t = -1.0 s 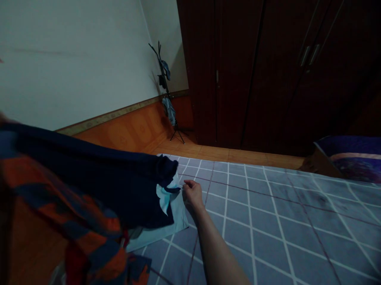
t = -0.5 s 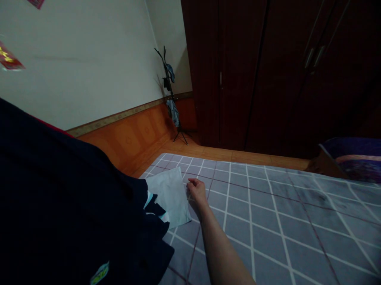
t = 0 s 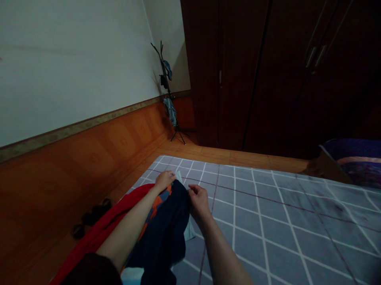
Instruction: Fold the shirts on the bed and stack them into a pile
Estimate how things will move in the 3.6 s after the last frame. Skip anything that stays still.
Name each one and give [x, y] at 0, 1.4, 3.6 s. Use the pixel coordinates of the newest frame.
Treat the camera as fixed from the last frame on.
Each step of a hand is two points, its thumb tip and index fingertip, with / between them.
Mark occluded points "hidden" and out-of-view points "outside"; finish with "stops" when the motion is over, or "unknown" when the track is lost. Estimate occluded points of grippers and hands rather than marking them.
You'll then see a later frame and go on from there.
bunch of assorted shirts: [149, 234] [151, 225] [157, 221]
red T-shirt with cartoon eyes: [104, 230] [113, 220] [157, 184]
left hand: [176, 174]/[174, 172] [174, 174]/[173, 177] [173, 137]/[170, 134]

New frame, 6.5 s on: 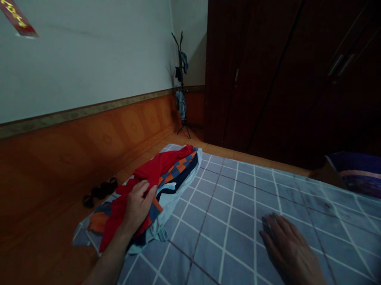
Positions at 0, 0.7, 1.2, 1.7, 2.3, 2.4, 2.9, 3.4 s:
red T-shirt with cartoon eyes: [140, 186] [140, 186] [148, 184] [161, 187] [183, 194] [181, 193] [180, 194] [187, 220]
left hand: [155, 185]/[155, 191] [154, 196]/[153, 194] [166, 208]/[163, 203] [165, 154]/[163, 154] [232, 222]/[240, 212] [212, 213]/[219, 203] [167, 198]/[170, 183] [157, 192]/[155, 181]
right hand: [264, 233]/[263, 218] [270, 242]/[263, 226] [269, 240]/[264, 223] [267, 238]/[266, 222] [266, 240]/[265, 218] [265, 241]/[263, 219] [230, 232]/[225, 217] [263, 260]/[255, 248]

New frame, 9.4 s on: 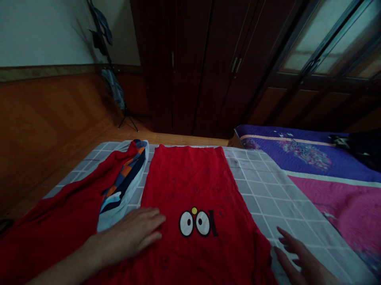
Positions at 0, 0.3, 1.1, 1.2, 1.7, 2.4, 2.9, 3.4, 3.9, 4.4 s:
red T-shirt with cartoon eyes: [190, 214] [187, 207] [188, 199] [187, 199] [190, 200] [192, 201] [191, 200] [192, 207] stops
left hand: [159, 234]/[169, 223] [159, 153]/[163, 150] [154, 151]/[153, 148] [155, 152]/[154, 147] [153, 154]/[157, 147] [156, 153]/[154, 147] [156, 153]/[154, 145] [164, 156]/[164, 151] stops

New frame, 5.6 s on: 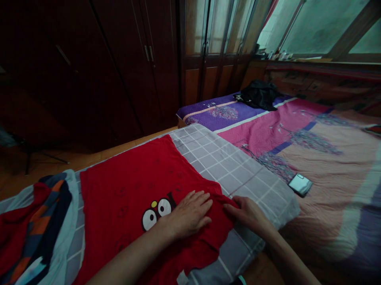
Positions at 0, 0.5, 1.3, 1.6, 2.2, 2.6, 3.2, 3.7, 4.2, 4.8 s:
left hand: [211, 224]/[216, 205] [202, 196]/[205, 186] [205, 185]/[209, 183] [209, 172]/[213, 169] [209, 183]/[215, 182] [207, 185]/[215, 182] [195, 187]/[203, 188] [195, 195]/[200, 192] [192, 191]/[199, 190] [202, 194]/[200, 176]
right hand: [225, 203]/[231, 211] [223, 206]/[215, 198] [228, 212]/[225, 218] [233, 208]/[231, 210] [234, 208]/[230, 215] [233, 200]/[235, 207] [228, 222]/[221, 221] [230, 225]/[223, 224] [229, 222]/[221, 218] [203, 231]/[204, 201]

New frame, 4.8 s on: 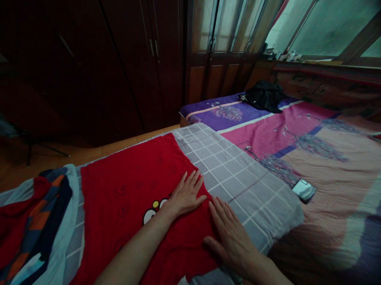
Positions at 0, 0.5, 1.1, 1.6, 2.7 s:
left hand: [205, 197]/[204, 177] [207, 190]/[201, 168] [141, 205]/[142, 183] outside outside/[61, 274]
right hand: [206, 235]/[208, 205] [209, 240]/[209, 212] [199, 227]/[191, 205] unknown

